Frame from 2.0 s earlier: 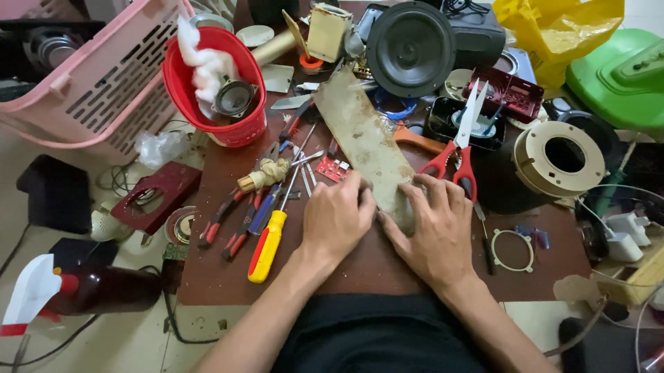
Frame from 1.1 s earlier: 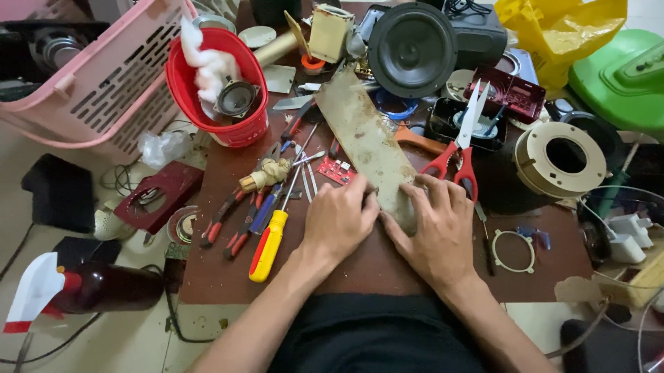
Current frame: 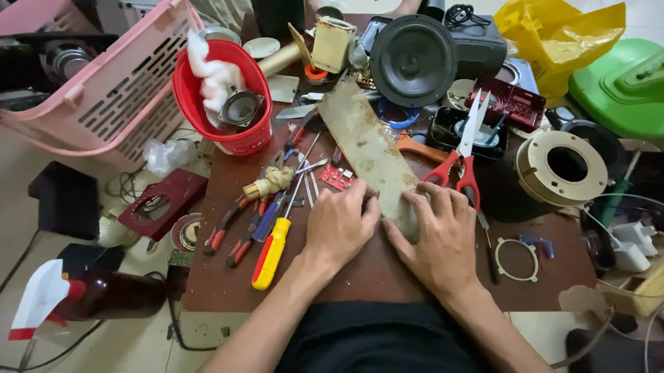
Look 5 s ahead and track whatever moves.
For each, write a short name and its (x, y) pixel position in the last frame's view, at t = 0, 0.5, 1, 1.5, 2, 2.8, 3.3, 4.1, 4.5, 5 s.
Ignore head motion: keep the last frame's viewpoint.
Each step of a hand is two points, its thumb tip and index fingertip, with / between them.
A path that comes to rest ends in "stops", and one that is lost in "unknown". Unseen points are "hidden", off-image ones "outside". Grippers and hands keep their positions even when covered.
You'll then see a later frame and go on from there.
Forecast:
long stained beige panel: (371, 157) (374, 159) (371, 158) (372, 158) (374, 157) (373, 159) (373, 157) (375, 157) (376, 155) (359, 170)
left hand: (374, 203)/(370, 201) (364, 188)/(361, 191) (367, 193)/(362, 196) (364, 191)/(359, 188) (370, 198)/(367, 195) (368, 194)/(362, 191) (372, 197)/(367, 194) (368, 202)/(368, 201) (367, 185)/(364, 183) (372, 191)/(367, 189)
right hand: (387, 222)/(407, 196) (386, 225)/(405, 197) (385, 222)/(406, 196) (385, 223)/(406, 195) (387, 224)/(407, 194) (386, 225)/(407, 196) (388, 223)/(409, 197) (390, 223)/(410, 197) (389, 222)/(410, 196) (379, 240)/(393, 214)

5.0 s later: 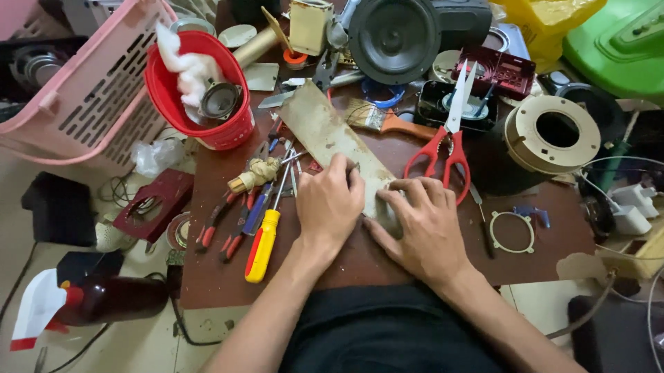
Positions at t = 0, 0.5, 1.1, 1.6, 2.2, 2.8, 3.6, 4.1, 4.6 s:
left hand: (357, 173)/(353, 172) (353, 180)/(347, 178) (356, 186)/(353, 185) (374, 177)/(367, 176) (369, 179)/(362, 179) (365, 178)/(359, 177) (365, 172)/(359, 172) stops

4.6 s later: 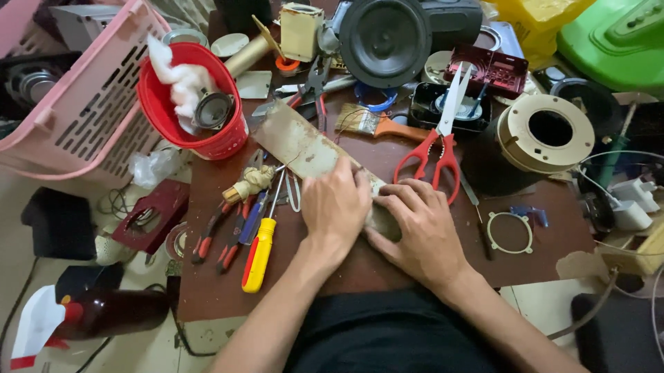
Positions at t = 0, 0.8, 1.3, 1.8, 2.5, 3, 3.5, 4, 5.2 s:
long stained beige panel: (324, 165) (334, 155) (338, 152) (338, 151) (325, 168) (326, 167) (327, 168) (327, 167) (321, 167)
left hand: (362, 175)/(355, 179) (332, 200)/(325, 194) (276, 204)/(279, 197) (282, 197)/(279, 194) (351, 178)/(354, 179) (359, 178)/(364, 178) (342, 171)/(343, 169) (366, 192)/(366, 192) (358, 184)/(354, 175)
right hand: (370, 232)/(375, 203) (368, 214)/(385, 194) (369, 210)/(387, 192) (370, 210)/(387, 194) (364, 232)/(377, 201) stops

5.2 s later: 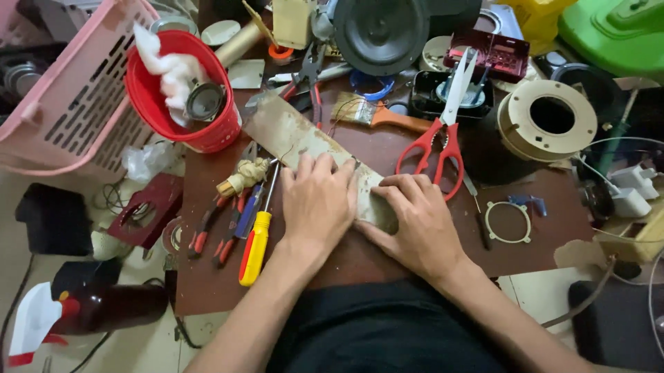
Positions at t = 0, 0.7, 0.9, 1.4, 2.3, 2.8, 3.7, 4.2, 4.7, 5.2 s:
small dark scrap of sandpaper: (355, 163) (357, 168) (360, 190) (362, 176) (361, 193) (359, 188) (349, 153) (352, 170) (338, 175) (347, 192)
left hand: (356, 174)/(352, 166) (378, 189)/(359, 166) (378, 214)/(363, 189) (380, 197)/(365, 173) (375, 218)/(364, 191) (367, 209)/(362, 187) (348, 171)/(346, 158) (360, 189)/(356, 171) (358, 204)/(345, 177) (368, 213)/(350, 191)
right hand: (362, 223)/(373, 191) (372, 222)/(377, 194) (378, 217)/(377, 192) (378, 217)/(380, 197) (381, 213)/(388, 209) (378, 218)/(385, 206) (366, 220)/(379, 186) (367, 222)/(376, 188) stops

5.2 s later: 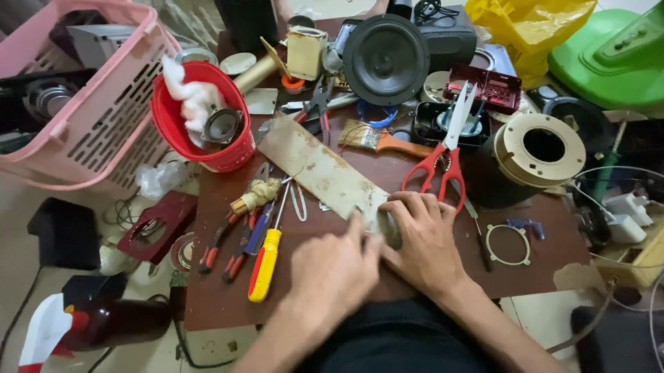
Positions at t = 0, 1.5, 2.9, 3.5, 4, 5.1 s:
small dark scrap of sandpaper: (356, 213) (316, 185) (313, 171) (314, 173) (346, 181) (363, 191)
left hand: (376, 233)/(358, 212) (357, 202)/(312, 191) (353, 188)/(311, 174) (355, 195)/(312, 179) (358, 198)/(342, 183) (382, 203)/(362, 190)

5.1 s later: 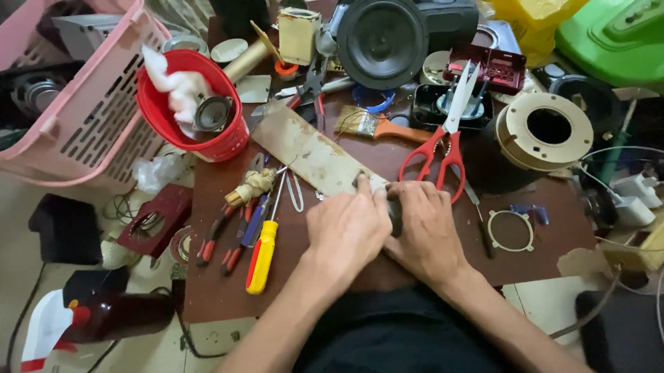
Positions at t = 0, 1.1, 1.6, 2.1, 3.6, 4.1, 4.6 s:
left hand: (379, 192)/(359, 179) (378, 204)/(365, 187) (377, 193)/(363, 176) (374, 198)/(364, 180) (369, 206)/(355, 184) (368, 183)/(353, 167) (375, 190)/(358, 171)
right hand: (384, 234)/(389, 197) (382, 229)/(390, 212) stops

